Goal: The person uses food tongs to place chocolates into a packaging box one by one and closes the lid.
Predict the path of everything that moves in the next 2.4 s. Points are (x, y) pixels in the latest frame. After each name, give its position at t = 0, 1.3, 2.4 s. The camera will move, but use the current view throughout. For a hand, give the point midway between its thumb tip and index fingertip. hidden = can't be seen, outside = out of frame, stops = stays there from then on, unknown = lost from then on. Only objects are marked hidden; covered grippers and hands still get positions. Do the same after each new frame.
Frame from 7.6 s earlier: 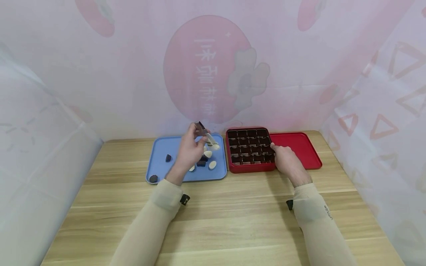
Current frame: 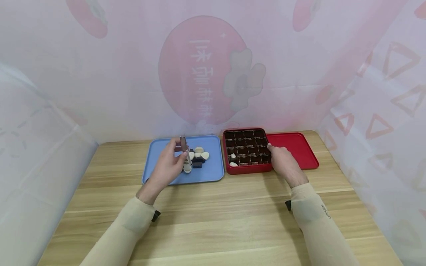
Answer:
metal food tongs: (186, 154) (186, 158) (198, 143)
white round chocolate: (188, 169) (187, 170) (204, 156)
left hand: (181, 149) (181, 155) (192, 142)

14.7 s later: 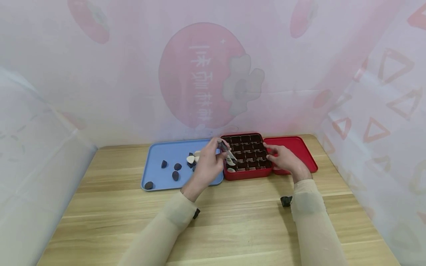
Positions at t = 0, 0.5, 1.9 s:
metal food tongs: hidden (237, 154) (206, 156)

